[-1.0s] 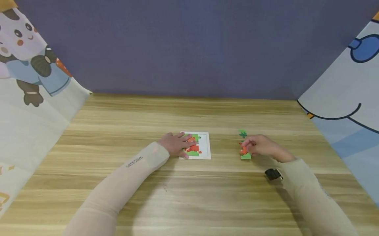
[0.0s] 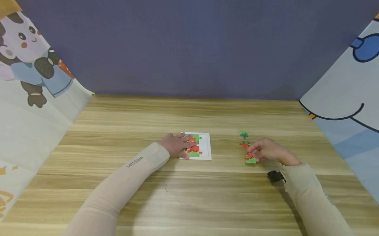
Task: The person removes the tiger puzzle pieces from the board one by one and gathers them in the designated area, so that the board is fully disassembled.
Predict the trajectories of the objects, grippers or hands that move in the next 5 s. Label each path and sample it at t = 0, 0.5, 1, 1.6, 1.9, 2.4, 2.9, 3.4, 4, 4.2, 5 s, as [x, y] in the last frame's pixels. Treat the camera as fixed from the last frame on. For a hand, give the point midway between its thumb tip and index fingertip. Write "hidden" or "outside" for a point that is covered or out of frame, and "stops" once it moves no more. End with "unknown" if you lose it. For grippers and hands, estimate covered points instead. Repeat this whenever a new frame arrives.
right hand: [253, 155] [253, 156] [254, 156] [254, 154] [248, 149] [230, 143] [215, 140] [208, 138] [205, 138] stops

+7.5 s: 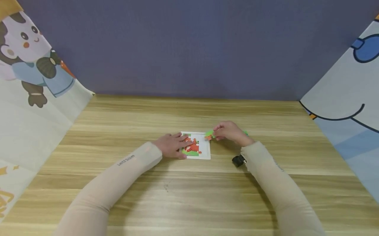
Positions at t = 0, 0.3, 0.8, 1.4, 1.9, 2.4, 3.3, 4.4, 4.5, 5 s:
green edge puzzle piece with tiger ear: [209, 136] [217, 134] [229, 132] [238, 132] [243, 132] [248, 132] [257, 133] stops
right hand: [215, 134] [222, 132] [236, 130] [244, 131] [249, 130] [256, 129] [263, 130] [266, 134] stops

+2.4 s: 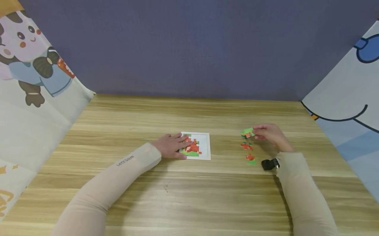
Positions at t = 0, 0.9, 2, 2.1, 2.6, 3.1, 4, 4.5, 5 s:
green edge puzzle piece with tiger ear: [248, 133] [257, 135] stops
right hand: [256, 130] [264, 131] [266, 135] [267, 135] [267, 133] [251, 131] [232, 131] [213, 137] [205, 141]

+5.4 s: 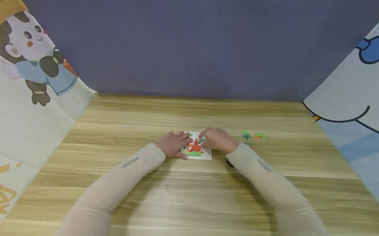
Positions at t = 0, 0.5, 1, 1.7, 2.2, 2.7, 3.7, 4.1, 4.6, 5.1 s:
orange tiger-face puzzle piece: [196, 145] [196, 145] [196, 145] [196, 144] [197, 143] [197, 142] [207, 143] [214, 144] [224, 144] [237, 144]
right hand: [202, 143] [199, 144] [199, 144] [199, 144] [200, 141] [198, 141] [209, 137] [216, 137] [227, 138] [240, 137]

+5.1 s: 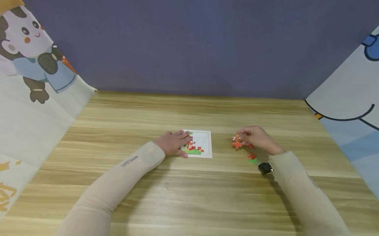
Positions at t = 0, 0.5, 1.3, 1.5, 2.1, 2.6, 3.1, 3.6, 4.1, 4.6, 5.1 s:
orange tiger-face puzzle piece: [237, 143] [245, 143] [258, 143] [261, 144] [266, 143] [267, 145] [266, 146] stops
right hand: [241, 136] [248, 137] [262, 137] [263, 137] [270, 137] [272, 138] [271, 140] [271, 139] [270, 140] [271, 140] [265, 138]

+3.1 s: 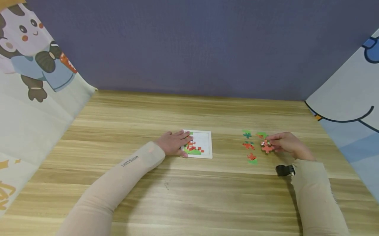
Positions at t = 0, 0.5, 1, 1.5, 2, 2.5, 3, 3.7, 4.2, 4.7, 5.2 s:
right hand: [271, 141] [271, 140] [270, 141] [271, 141] [265, 139] [249, 140] [234, 140] [213, 145] [204, 149] stops

